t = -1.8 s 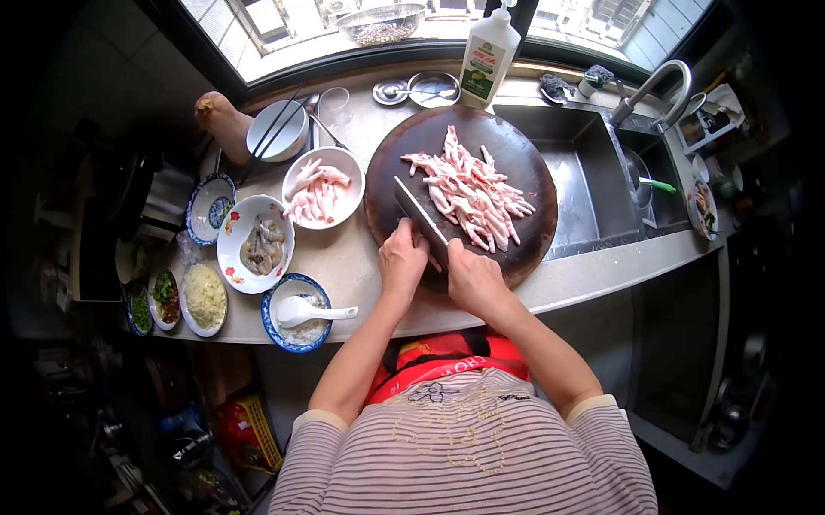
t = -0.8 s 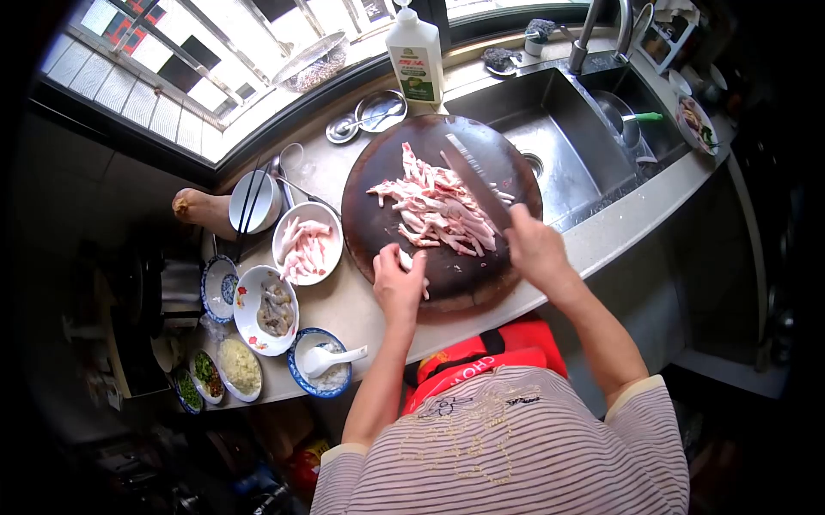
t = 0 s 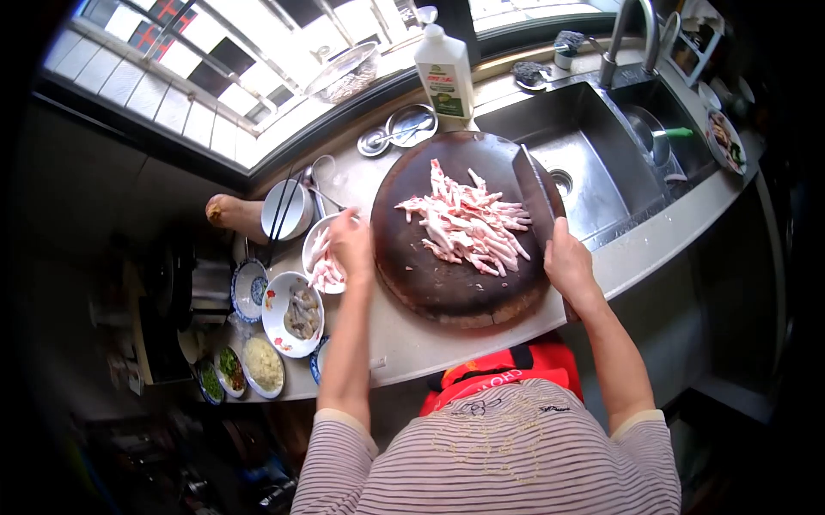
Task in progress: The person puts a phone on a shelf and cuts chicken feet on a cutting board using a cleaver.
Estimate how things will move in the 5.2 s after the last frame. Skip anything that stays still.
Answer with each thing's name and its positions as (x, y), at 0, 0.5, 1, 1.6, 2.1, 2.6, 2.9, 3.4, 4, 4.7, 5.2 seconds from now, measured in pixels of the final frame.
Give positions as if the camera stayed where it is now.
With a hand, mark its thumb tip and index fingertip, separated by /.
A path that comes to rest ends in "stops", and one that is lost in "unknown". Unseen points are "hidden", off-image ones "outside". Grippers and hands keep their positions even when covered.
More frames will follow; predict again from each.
steel cleaver: (535, 196) (533, 194) (528, 206) (424, 282) (422, 279) (405, 271) (436, 291) (408, 269) (414, 270) (400, 256) (403, 251)
raw chicken foot with spread toes: hidden (366, 257) (456, 300) (455, 295) (450, 298) (445, 299) (454, 296) (449, 299) (442, 293) (450, 292) (449, 290)
left hand: (362, 222)/(355, 213) (373, 250)/(377, 247) (447, 293)/(431, 281) (444, 295)/(442, 298) stops
right hand: (552, 241)/(558, 234) (551, 242)/(556, 235) (548, 258)/(553, 250) (480, 319)/(473, 310) (477, 317)/(473, 308) (462, 309)/(459, 301) (487, 324)/(481, 315) (457, 307)/(456, 302) (459, 299)/(456, 290) (444, 299)/(438, 290) (445, 300)/(440, 290)

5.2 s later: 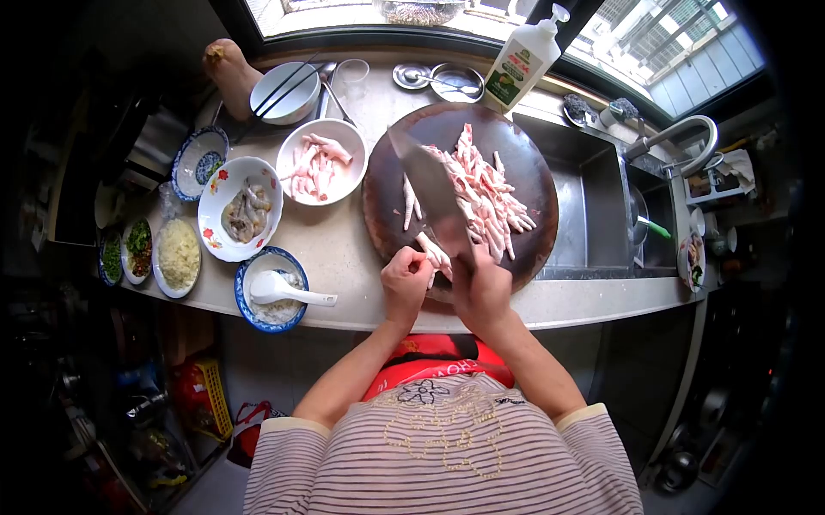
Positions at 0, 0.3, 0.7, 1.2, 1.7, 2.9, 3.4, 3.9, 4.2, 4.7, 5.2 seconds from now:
steel cleaver: (432, 193) (433, 210) (424, 208) (478, 167) (438, 202) (461, 192) (447, 177) (424, 217) (419, 205) (417, 219) (453, 229)
raw chicken foot with spread toes: (434, 254) (435, 257) (431, 248) (439, 255) (435, 249) (446, 253) (450, 245) (429, 246) (445, 252) (433, 250) (457, 265)
left hand: (423, 258)/(423, 261) (426, 254)/(425, 258) (425, 254)/(423, 257) (424, 253)/(425, 258) (432, 254)/(424, 257) (433, 253)/(428, 256) (439, 265)/(424, 251) (448, 269)/(447, 264) (437, 261)/(434, 259) (448, 271)/(449, 264) (452, 274)/(453, 267)
right hand: (451, 263)/(454, 251) (451, 265)/(461, 255) (450, 262)/(453, 257) (472, 253)/(480, 243) (457, 257)/(464, 253) (471, 247)/(473, 227) (475, 254)/(480, 239) (465, 266)/(473, 259) (472, 264)/(475, 256) (465, 262)/(469, 253) (496, 274)/(498, 266)

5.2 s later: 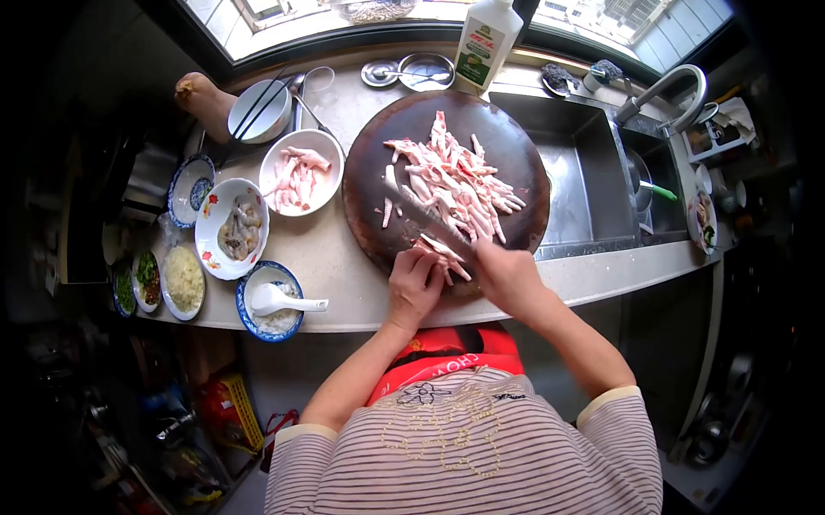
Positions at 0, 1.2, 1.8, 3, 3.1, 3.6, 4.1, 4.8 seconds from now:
steel cleaver: (427, 220) (420, 187) (458, 203) (444, 228) (429, 217) (434, 214) (439, 215) (486, 210)
left hand: (438, 266)/(436, 259) (434, 256)/(434, 253) (433, 251)/(432, 246) (443, 245)/(436, 241) (445, 250)/(439, 248) (439, 241)/(428, 236) (438, 234)/(421, 226) (445, 240)/(421, 232)
right hand: (478, 262)/(478, 253) (480, 258)/(478, 240) (495, 252)/(503, 238) (486, 279)/(485, 265) (472, 266)/(473, 252) (480, 267)/(480, 250) (477, 260)/(479, 251) (512, 260)/(524, 248)

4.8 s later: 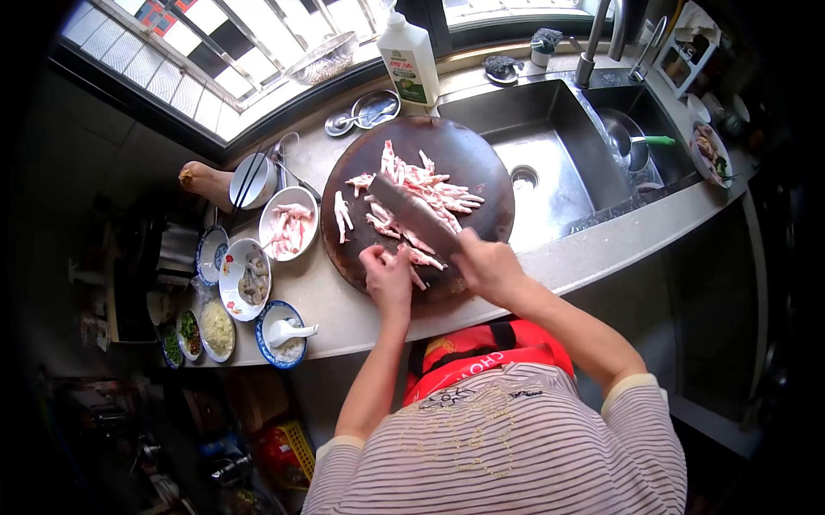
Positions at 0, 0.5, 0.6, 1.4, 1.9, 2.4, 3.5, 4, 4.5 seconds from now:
steel cleaver: (415, 214) (461, 179) (462, 175) (473, 180) (473, 181) (475, 177) (471, 180) (482, 180) (384, 239)
raw chicken foot with spread toes: (411, 268) (409, 236) hidden hidden hidden hidden hidden hidden hidden
plump raw chicken foot: hidden hidden hidden (278, 226) (384, 247) (387, 260) (387, 260) (389, 257) (404, 258)
left hand: (403, 253)/(382, 250) (416, 248)/(408, 229) (403, 240)/(393, 223) (283, 224)/(277, 218) (381, 255)/(371, 243) (345, 206)/(335, 200) (301, 212)/(297, 205) (368, 246)/(360, 244) (406, 263)/(403, 269)
right hand: (457, 254)/(465, 240) (494, 236)/(496, 224) (496, 234)/(498, 222) (494, 227)/(505, 221) (497, 226)/(507, 221) (505, 223)/(512, 217) (499, 225)/(507, 220) (502, 228)/(509, 222) (429, 276)/(425, 266)

